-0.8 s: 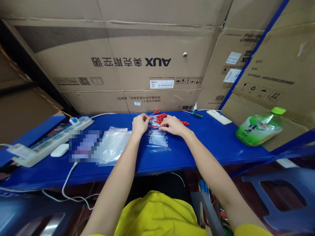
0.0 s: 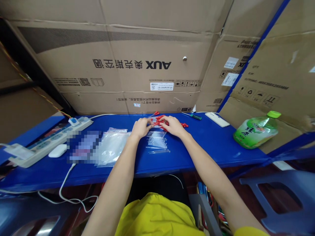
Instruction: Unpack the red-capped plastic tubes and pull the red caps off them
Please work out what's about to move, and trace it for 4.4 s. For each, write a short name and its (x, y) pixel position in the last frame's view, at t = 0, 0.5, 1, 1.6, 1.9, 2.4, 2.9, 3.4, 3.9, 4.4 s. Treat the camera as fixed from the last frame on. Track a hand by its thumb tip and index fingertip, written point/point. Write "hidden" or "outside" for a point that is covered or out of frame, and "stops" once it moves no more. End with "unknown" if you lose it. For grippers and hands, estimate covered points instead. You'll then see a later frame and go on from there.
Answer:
red-capped clear plastic tube: hidden hidden (153, 114) (154, 114) (153, 114) (146, 111) (151, 115) (158, 110) hidden hidden
left hand: (154, 126)/(153, 125) (161, 122)/(162, 119) (156, 113)/(156, 117) (156, 113)/(155, 118) (155, 112)/(154, 117) (140, 106)/(140, 110) (152, 111)/(151, 116) (165, 109)/(163, 114) (159, 117)/(161, 120) (160, 121)/(162, 122)
right hand: (161, 124)/(160, 122) (161, 118)/(162, 114) (160, 120)/(158, 122) (159, 121)/(159, 121) (158, 121)/(159, 121) (164, 120)/(165, 121) (159, 120)/(160, 119) (163, 117)/(163, 121) (161, 121)/(160, 118) (162, 122)/(162, 121)

